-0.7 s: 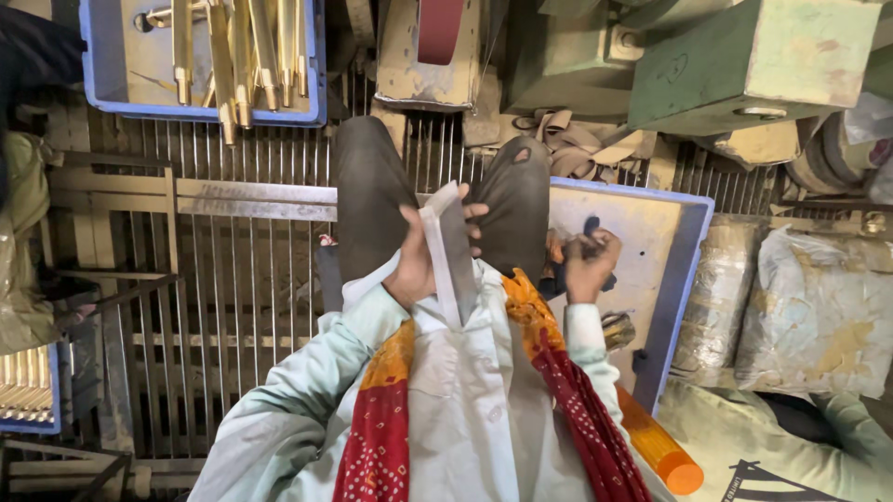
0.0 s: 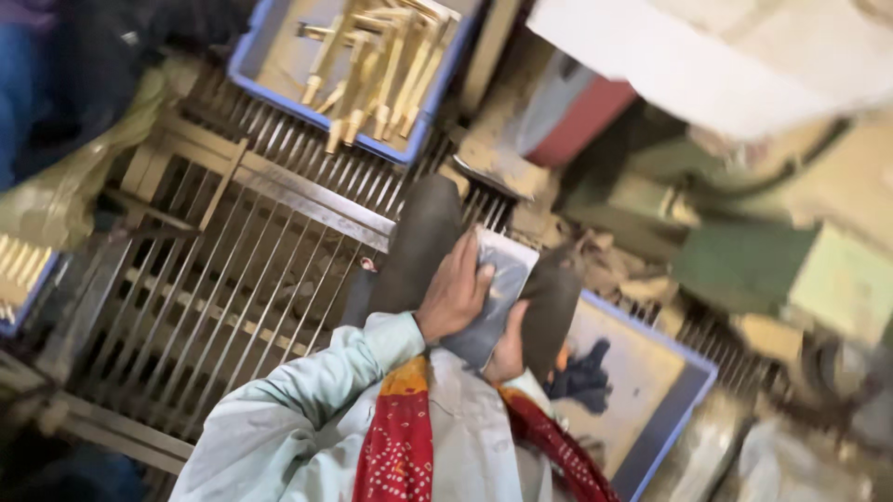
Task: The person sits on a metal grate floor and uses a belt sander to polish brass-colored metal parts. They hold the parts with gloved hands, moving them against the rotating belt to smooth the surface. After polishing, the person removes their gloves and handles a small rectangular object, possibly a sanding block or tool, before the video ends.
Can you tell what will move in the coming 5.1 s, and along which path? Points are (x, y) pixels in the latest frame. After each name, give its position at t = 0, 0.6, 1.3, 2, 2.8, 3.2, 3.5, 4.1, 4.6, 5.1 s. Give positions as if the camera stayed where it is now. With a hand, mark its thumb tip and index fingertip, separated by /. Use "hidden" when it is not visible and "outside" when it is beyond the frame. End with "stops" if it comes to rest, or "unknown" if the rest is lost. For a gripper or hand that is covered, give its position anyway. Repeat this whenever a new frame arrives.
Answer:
clear plastic bag: (488, 290) (500, 226) (370, 185) outside outside outside outside outside outside outside
dark smartphone: (486, 304) (505, 238) (399, 208) outside outside outside outside outside outside outside
left hand: (498, 273)/(486, 236) (412, 180)/(396, 167) (280, 199)/(312, 164) outside outside outside outside outside outside outside
right hand: (525, 304)/(477, 286) (539, 207)/(477, 226) (403, 120)/(364, 161) outside outside outside outside outside outside outside

